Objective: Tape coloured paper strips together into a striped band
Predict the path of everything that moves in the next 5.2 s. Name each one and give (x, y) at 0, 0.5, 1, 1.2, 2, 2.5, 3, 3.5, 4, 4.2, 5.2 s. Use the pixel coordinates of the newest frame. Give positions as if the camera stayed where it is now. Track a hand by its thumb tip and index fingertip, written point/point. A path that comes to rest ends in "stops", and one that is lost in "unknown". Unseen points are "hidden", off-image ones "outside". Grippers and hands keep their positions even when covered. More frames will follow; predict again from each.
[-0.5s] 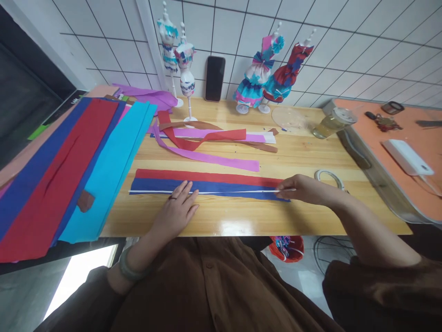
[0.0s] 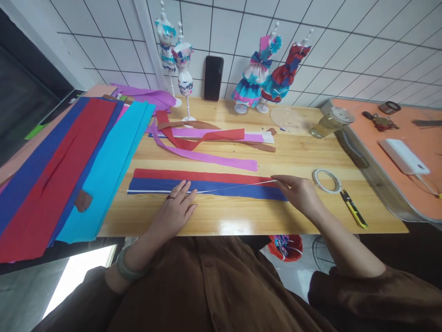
right hand: (276, 183)/(270, 179) (277, 195)/(270, 191) (273, 197)/(272, 201) (272, 197)/(272, 202) (271, 198)/(272, 199) (270, 198)/(275, 203) stops

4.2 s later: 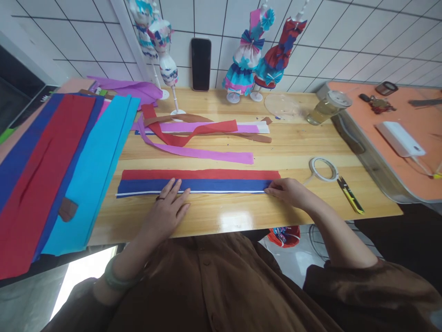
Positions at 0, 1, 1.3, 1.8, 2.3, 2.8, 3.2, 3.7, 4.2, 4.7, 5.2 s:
left hand: (187, 205)/(191, 191) (232, 207)/(236, 193) (262, 206)/(262, 203) stops
right hand: (267, 191)/(274, 196) (268, 191)/(274, 196) (268, 190)/(273, 196) (276, 186)/(272, 187) (283, 185)/(276, 182) (295, 194)/(291, 190) (295, 192)/(293, 192) (297, 196)/(288, 188) (298, 198)/(287, 190) (296, 198)/(285, 193) (297, 200)/(286, 193)

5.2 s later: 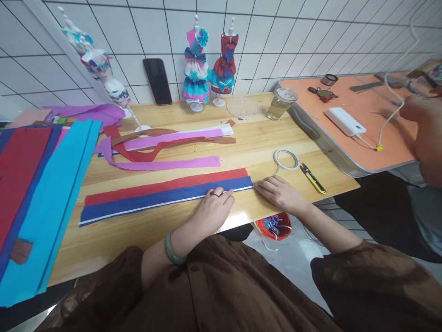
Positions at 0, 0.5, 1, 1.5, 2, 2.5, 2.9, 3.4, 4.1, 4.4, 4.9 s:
white tape strip with peel-off backing: (174, 201) (173, 202) (171, 202) (173, 203) (175, 204) (169, 206) (162, 211) (158, 211) (156, 210) (165, 203) (170, 201)
left hand: (230, 205)/(231, 203) (229, 206)/(231, 203) (227, 205)/(230, 204) (214, 213)/(219, 201) (170, 227)/(171, 210) (125, 235)/(125, 218) (96, 243)/(95, 226) (61, 254)/(67, 237) (64, 247)/(67, 233) (115, 234)/(113, 217) (113, 237)/(125, 226)
right hand: (262, 194)/(253, 189) (262, 193)/(252, 184) (263, 194)/(253, 185) (252, 200)/(242, 189) (203, 219)/(190, 205) (157, 231)/(147, 217) (124, 243)/(116, 227) (90, 254)/(80, 241) (89, 259)/(82, 246) (183, 219)/(177, 203) (244, 203)/(245, 188)

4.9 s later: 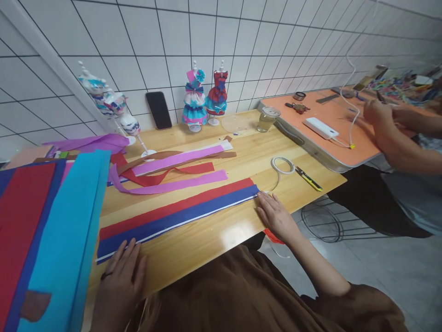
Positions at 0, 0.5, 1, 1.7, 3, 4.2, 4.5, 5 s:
white tape strip with peel-off backing: (190, 219) (191, 221) (191, 223) (244, 216) (237, 220) (238, 223) stops
left hand: (138, 267)/(149, 253) (142, 264)/(146, 245) (131, 271)/(131, 250) (109, 303)/(114, 281) stops
right hand: (258, 210)/(255, 196) (268, 204)/(267, 190) (251, 203)/(248, 190) (96, 266)/(93, 268) (93, 263)/(104, 258) (98, 260)/(103, 256) (93, 261)/(104, 253) (96, 263)/(104, 255)

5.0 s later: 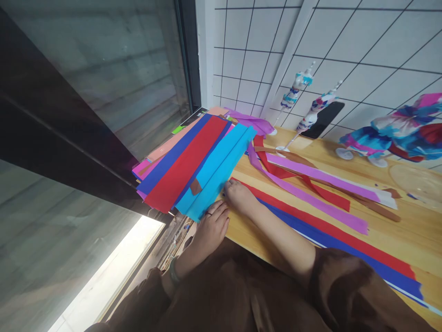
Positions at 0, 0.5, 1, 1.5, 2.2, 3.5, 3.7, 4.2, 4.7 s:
white tape strip with peel-off backing: (405, 292) (404, 293) (404, 292) (406, 295) (406, 294) (346, 253) (343, 251) (301, 230) (352, 262)
left hand: (228, 220)/(233, 212) (227, 220)/(233, 211) (228, 220)/(233, 212) (228, 220)/(233, 212) (228, 220)/(232, 212) (336, 260)/(323, 257) (323, 254)/(319, 243) (290, 218)/(286, 222) outside
right hand: (225, 191)/(227, 190) (226, 192)/(226, 191) (226, 191)/(228, 190) (227, 193)/(230, 192) (229, 192)/(231, 192) (363, 266)/(348, 262) (366, 269)/(351, 262) (327, 251)/(311, 244) (366, 278)/(343, 265)

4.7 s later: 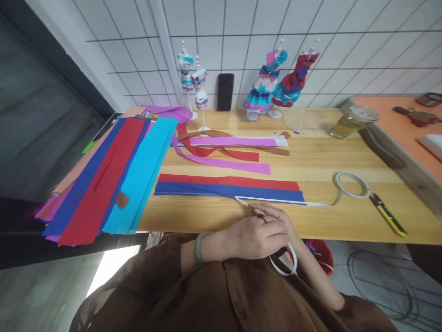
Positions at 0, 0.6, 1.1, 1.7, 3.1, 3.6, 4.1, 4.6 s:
white tape strip with peel-off backing: (247, 205) (363, 211) (382, 213) (364, 198) stops
brown paper strip: (284, 136) (284, 136) (284, 136) (284, 136) (284, 136) (284, 136) (226, 138) (214, 147)
left hand: (282, 240)/(285, 240) (232, 209)/(241, 204) (231, 210)/(241, 205) (230, 210)/(237, 206) (224, 215)/(230, 213) (212, 216)/(220, 213) (212, 216)/(218, 213) (212, 214)/(219, 205)
right hand: (262, 211)/(253, 208) (412, 222)/(405, 220) outside outside (284, 164)/(279, 159) (263, 148)/(260, 147) (260, 130)/(261, 133) (255, 146)/(262, 147)

